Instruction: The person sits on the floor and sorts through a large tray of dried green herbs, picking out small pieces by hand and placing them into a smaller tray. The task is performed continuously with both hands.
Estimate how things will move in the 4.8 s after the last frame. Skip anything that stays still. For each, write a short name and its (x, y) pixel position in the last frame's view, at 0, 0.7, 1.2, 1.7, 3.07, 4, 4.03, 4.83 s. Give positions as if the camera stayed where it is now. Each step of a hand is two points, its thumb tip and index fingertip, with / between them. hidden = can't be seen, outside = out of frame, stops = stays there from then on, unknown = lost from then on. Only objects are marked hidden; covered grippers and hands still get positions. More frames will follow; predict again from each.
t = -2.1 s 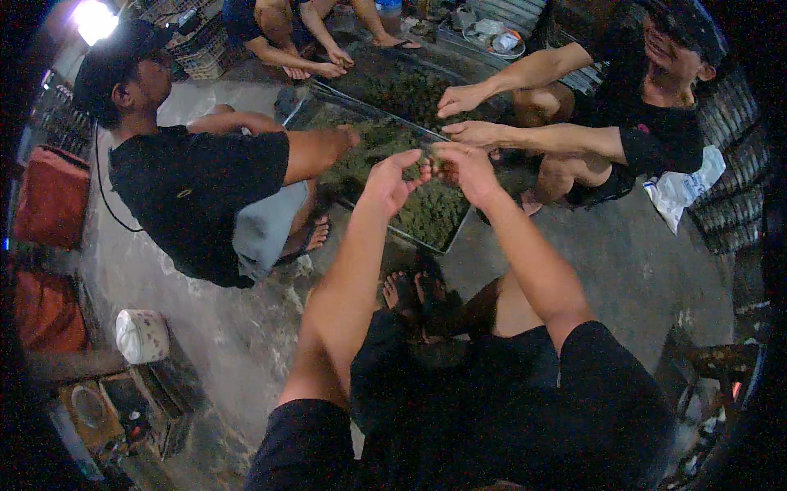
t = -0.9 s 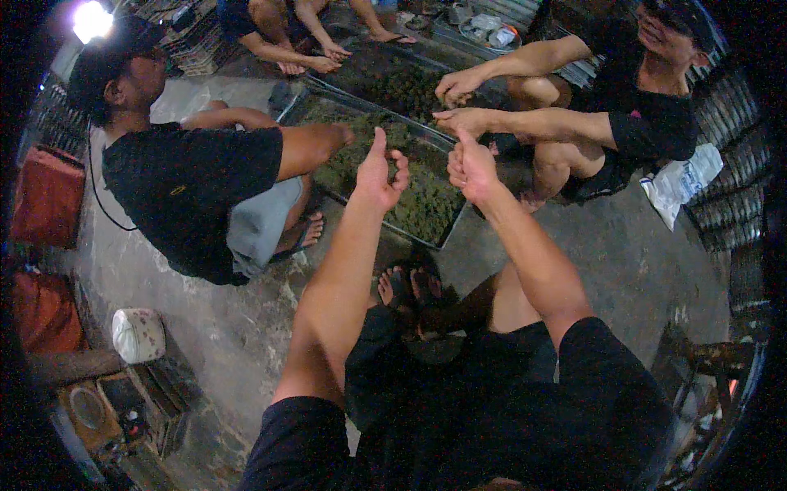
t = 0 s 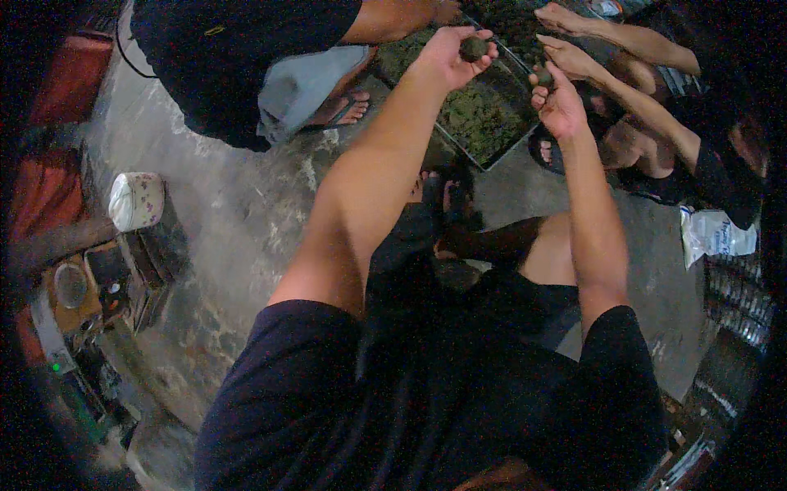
small green herb ball: (473, 49) (428, 20) (443, 13) hidden (481, 63) (511, 87) (510, 85) hidden
small green herb ball: (542, 76) (526, 58) (511, 96) hidden (501, 66) (532, 89) (530, 87) (544, 93)
left hand: (463, 20)/(479, 36) (436, 3)/(446, 6) outside/(435, 4) (531, 51)/(512, 68) (484, 47)/(480, 48) (526, 74)/(523, 75) (527, 74)/(526, 76) (479, 17)/(486, 44)
right hand: (550, 62)/(537, 67) (541, 44)/(531, 45) (524, 85)/(516, 88) (510, 129)/(504, 140) (497, 70)/(502, 50) (524, 83)/(527, 71) (525, 82)/(527, 70) (549, 69)/(539, 75)

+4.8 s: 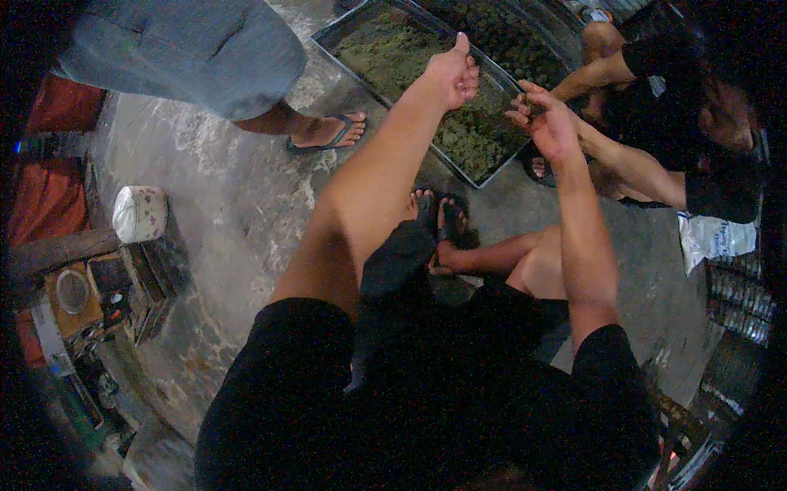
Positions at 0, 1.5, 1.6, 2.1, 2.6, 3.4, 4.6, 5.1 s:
small green herb ball: (531, 109) hidden hidden (552, 116) (547, 112) (501, 95) (538, 114) hidden
left hand: (466, 37)/(473, 64) (488, 56)/(492, 70) (476, 51)/(481, 72) (471, 45)/(486, 66) (487, 54)/(496, 66) (490, 81)/(493, 83) (451, 31)/(458, 60) (430, 32)/(442, 59)
right hand: (535, 84)/(526, 92) (561, 90)/(549, 102) (560, 85)/(551, 103) (559, 85)/(550, 98) (554, 92)/(540, 88) (495, 101)/(504, 81) (552, 89)/(540, 96) (464, 132)/(458, 145)

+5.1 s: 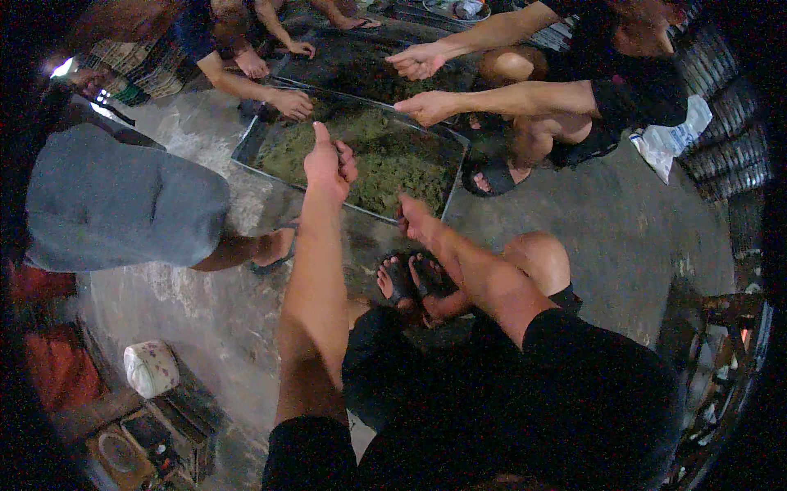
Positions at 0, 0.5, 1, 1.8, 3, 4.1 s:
small green herb ball: hidden hidden (367, 155) hidden (349, 175) hidden
crumbly green herb clump: hidden hidden hidden hidden (417, 194) (424, 154)
left hand: (319, 123)/(341, 143) (313, 127)/(333, 144) (376, 159)/(365, 149) (367, 144)/(360, 141) (366, 171)/(356, 164) (377, 164)/(366, 159)
right hand: (398, 190)/(397, 206) (375, 101)/(363, 106) (387, 142)/(376, 151) (418, 169)/(408, 181) (420, 220)/(409, 196) (413, 138)/(416, 140)

